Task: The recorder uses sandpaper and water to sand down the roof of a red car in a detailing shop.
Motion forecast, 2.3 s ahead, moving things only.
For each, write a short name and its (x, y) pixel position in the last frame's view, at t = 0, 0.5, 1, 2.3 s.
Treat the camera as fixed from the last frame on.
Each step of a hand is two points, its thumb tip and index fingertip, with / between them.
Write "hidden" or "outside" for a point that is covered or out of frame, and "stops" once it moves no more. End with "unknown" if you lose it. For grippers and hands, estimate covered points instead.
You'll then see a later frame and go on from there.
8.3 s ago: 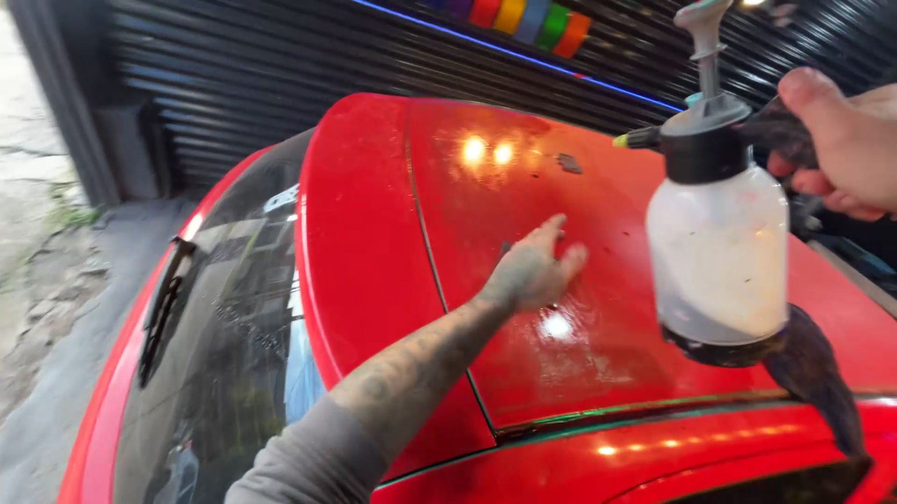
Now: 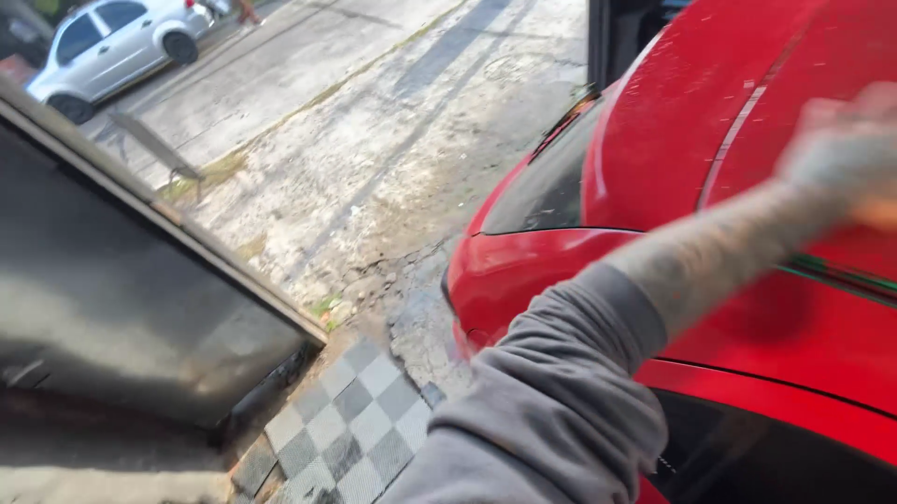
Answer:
left hand: (872, 172)/(862, 166) outside outside outside

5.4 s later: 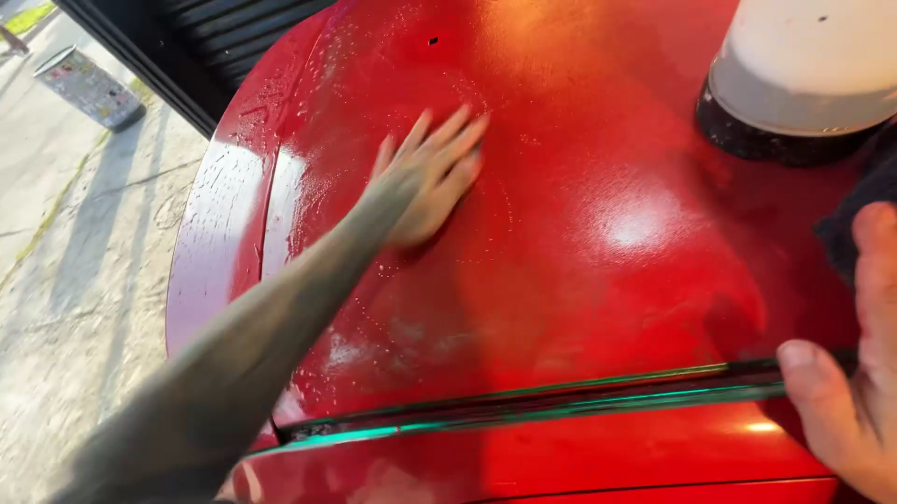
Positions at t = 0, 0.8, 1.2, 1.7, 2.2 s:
left hand: (401, 140)/(410, 114) (384, 165)/(383, 141) (401, 176)/(400, 147) (400, 186)/(401, 150) (428, 222)/(433, 177)

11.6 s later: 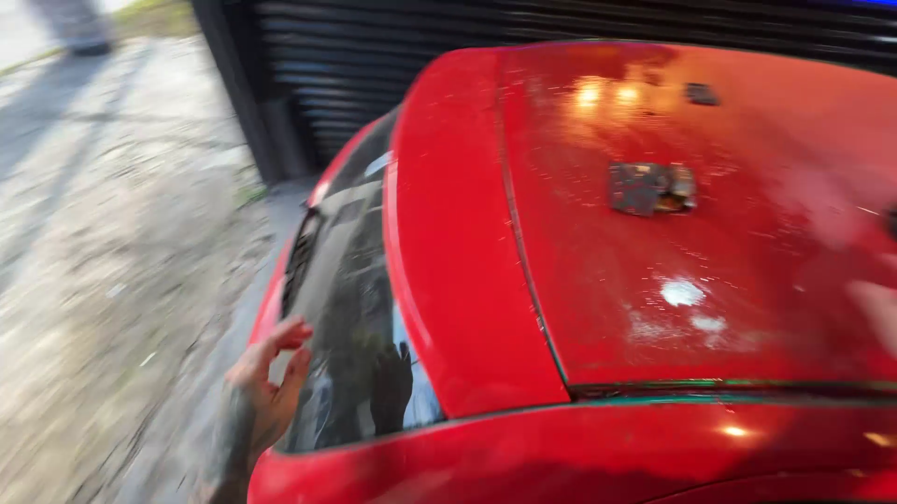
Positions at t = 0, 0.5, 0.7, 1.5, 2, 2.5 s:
folded dark sandpaper pad: (652, 188) (638, 172) (653, 172) hidden hidden (592, 148)
left hand: (304, 351)/(295, 319) (454, 143)/(442, 104) (462, 143)/(446, 110) (470, 133)/(461, 122) (464, 122)/(453, 111) (461, 119)/(449, 106)
right hand: (813, 277)/(817, 256) (601, 164)/(652, 130) (618, 153)/(662, 127) (598, 131)/(624, 109) (569, 125)/(589, 100) (562, 137)/(577, 107)

